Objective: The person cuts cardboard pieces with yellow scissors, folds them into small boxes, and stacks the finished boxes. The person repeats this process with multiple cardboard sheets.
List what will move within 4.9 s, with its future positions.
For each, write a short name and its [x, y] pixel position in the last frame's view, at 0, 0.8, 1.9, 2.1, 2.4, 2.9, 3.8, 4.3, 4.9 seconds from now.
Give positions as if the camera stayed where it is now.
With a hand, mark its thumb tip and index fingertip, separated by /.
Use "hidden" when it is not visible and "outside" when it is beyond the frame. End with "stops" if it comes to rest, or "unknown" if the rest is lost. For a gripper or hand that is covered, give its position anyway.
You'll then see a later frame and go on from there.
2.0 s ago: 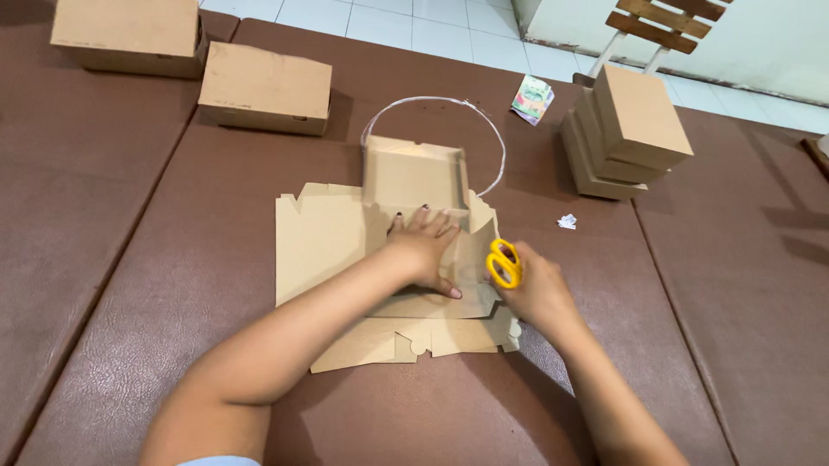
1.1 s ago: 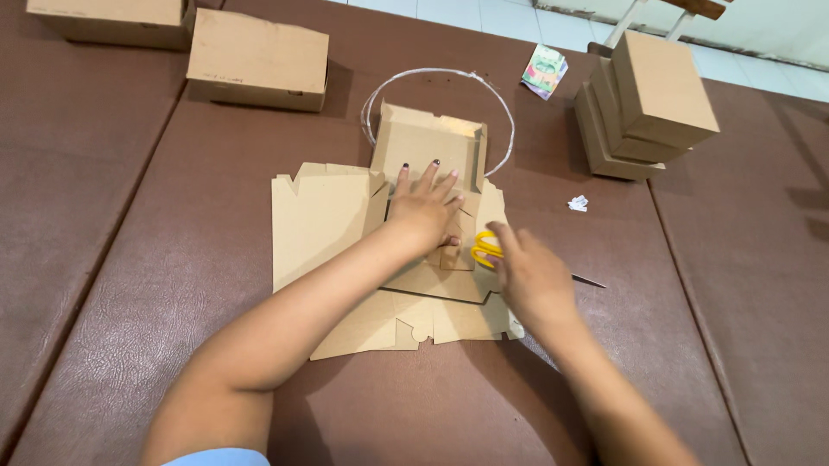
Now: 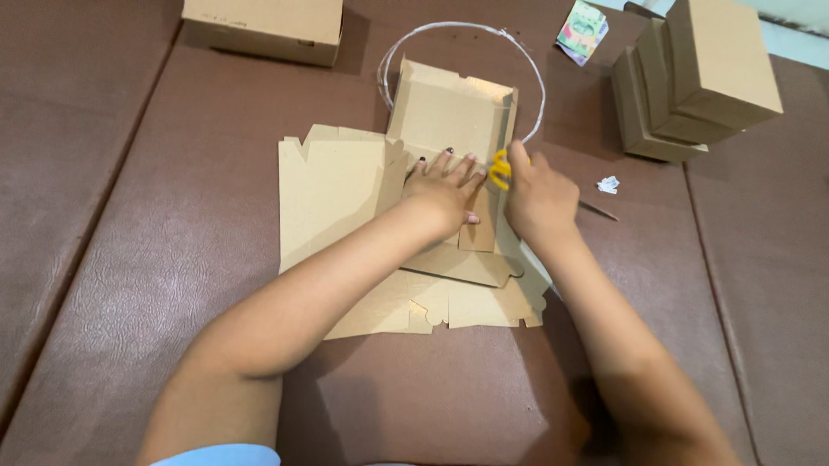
yellow-handled scissors: [512, 175] [508, 204] [511, 175] [511, 212] [509, 193] [531, 240] [549, 254] [506, 296] [510, 224]
folding cardboard box: [449, 168] [451, 164] [451, 166] [451, 167] [453, 167] [438, 169] [455, 159] [457, 152] [453, 150]
left hand: [480, 220]/[486, 169] [478, 218]/[485, 168] [478, 217]/[486, 167] [478, 216]/[486, 168] [480, 217]/[485, 167] [468, 276]/[477, 209] [486, 247]/[492, 193] [484, 230]/[493, 190] [485, 239]/[493, 188]
right hand: [520, 181]/[514, 155] [519, 211]/[509, 187] [522, 183]/[514, 155] [518, 220]/[512, 197] [517, 199]/[511, 175] [520, 244]/[530, 209] [536, 255]/[532, 246] [494, 307]/[493, 241] [521, 231]/[517, 212]

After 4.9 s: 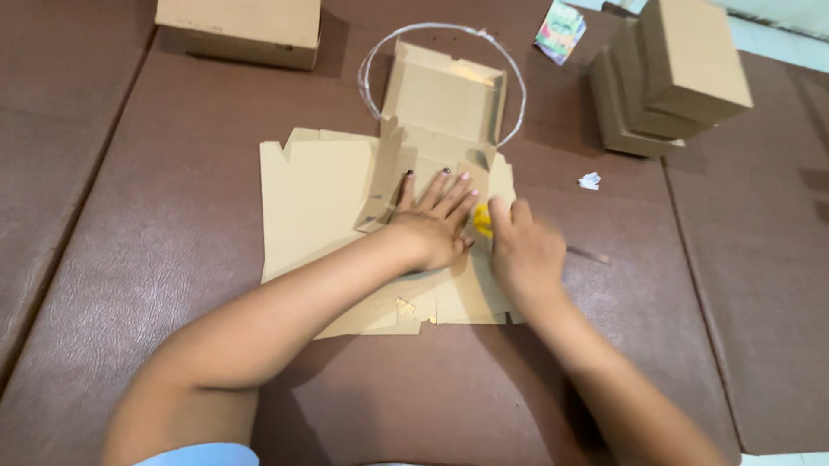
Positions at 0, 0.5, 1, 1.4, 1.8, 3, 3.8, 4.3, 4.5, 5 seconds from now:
yellow-handled scissors: [492, 224] [487, 203] [491, 195] [496, 219] [499, 190] [504, 264] [575, 287] [591, 316] stops
folding cardboard box: [434, 153] [436, 150] [436, 146] [438, 146] [440, 149] [439, 154] [446, 160] [438, 155] [446, 83] [453, 77]
left hand: [468, 239]/[474, 190] [468, 239]/[469, 188] [469, 234]/[469, 185] [466, 233]/[471, 184] [467, 234]/[469, 182] [466, 235]/[467, 184] [483, 198]/[460, 144] [482, 167]/[475, 164] [497, 123]/[484, 115] [494, 104]/[486, 79]
right hand: [503, 231]/[499, 212] [500, 207]/[498, 195] [503, 202]/[499, 179] [502, 232]/[500, 214] [507, 196]/[503, 171] [508, 263]/[505, 243] [541, 250]/[543, 231] [495, 229]/[509, 212] [534, 182]/[542, 160] [572, 139]/[558, 124]

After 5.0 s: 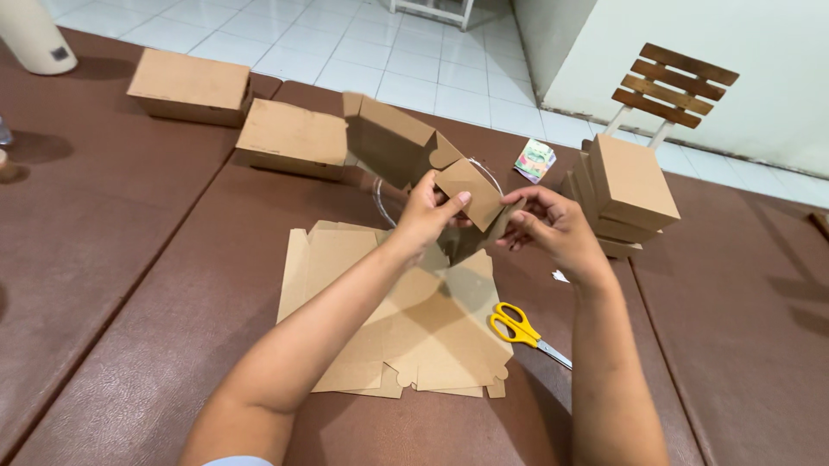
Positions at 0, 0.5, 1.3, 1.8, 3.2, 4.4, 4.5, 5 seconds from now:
folding cardboard box: [434, 175] [438, 168] [434, 189] [434, 188] [457, 226] [424, 218] stops
left hand: [465, 193]/[460, 177] [477, 200]/[479, 195] [473, 204]/[473, 218] [468, 199]/[466, 193] [448, 222]/[440, 224] [455, 204]/[458, 216] [454, 204]/[455, 212] [458, 206]/[460, 196]
right hand: [515, 214]/[506, 205] [496, 206]/[502, 202] [491, 209]/[504, 207] [492, 207]/[489, 200] [484, 229]/[492, 221] [482, 220]/[471, 213] [481, 222]/[469, 210] [484, 223]/[486, 207]

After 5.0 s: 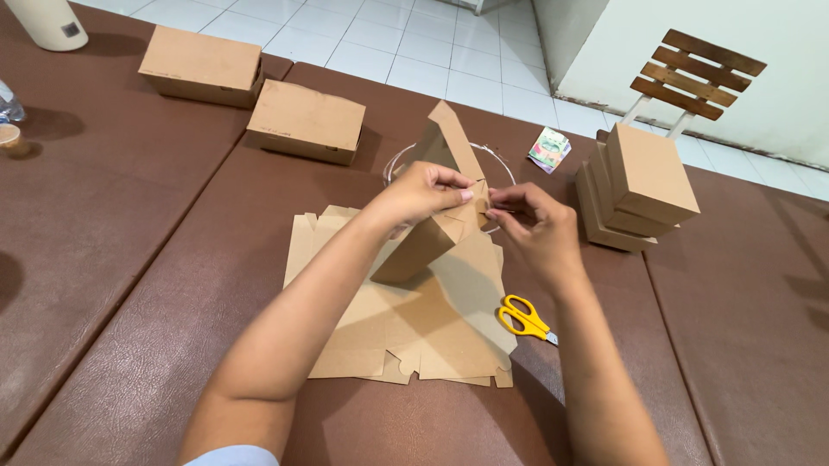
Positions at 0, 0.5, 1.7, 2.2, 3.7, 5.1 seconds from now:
folding cardboard box: [437, 207] [466, 227] [450, 222] [452, 225] [437, 221] [445, 160]
left hand: [467, 196]/[469, 186] [516, 277]/[517, 264] [486, 186]/[489, 185] [489, 188]/[493, 188] [490, 191]/[490, 190] [506, 233]/[510, 226]
right hand: [493, 214]/[495, 197] [521, 198]/[545, 180] [506, 196]/[510, 188] [510, 192]/[510, 189] [508, 194]/[509, 190] [541, 181]/[550, 151]

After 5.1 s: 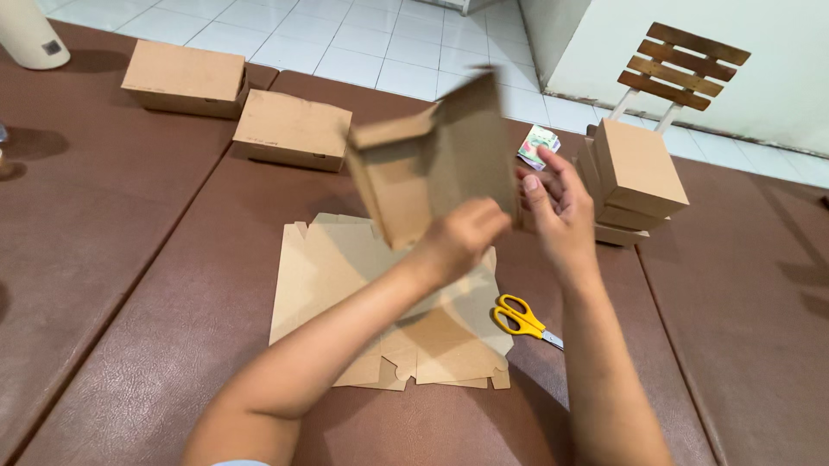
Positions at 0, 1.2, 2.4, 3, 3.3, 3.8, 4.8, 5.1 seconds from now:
folding cardboard box: [434, 162] [420, 183] [415, 196] [412, 204] [413, 196] [412, 195] [413, 182] [422, 168]
left hand: [497, 233]/[502, 225] [457, 159]/[464, 175] [485, 222]/[484, 213] [474, 216]/[485, 210] [476, 212]/[484, 206] [475, 209]/[484, 205] [481, 210]/[481, 207] [486, 218]/[475, 211]
right hand: [530, 179]/[539, 148] [514, 189]/[518, 185] [495, 214]/[501, 208] [498, 212]/[501, 202] stops

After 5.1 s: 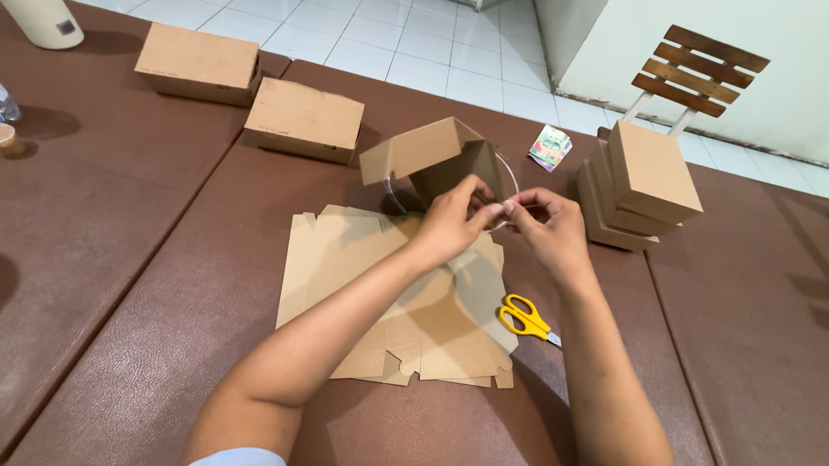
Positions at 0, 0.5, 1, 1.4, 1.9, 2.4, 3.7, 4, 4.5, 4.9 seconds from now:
folding cardboard box: [434, 163] [424, 186] [423, 182] [424, 180] [422, 181] [426, 171] [425, 176] [426, 173] [423, 186] [425, 183]
left hand: [497, 215]/[485, 208] [485, 214]/[484, 218] [485, 211]/[483, 216] [483, 207]/[483, 206] [477, 200]/[482, 204] [483, 201]/[485, 203] [482, 198]/[485, 201] [481, 197]/[487, 199] [485, 210]/[484, 206] [490, 209]/[489, 203]

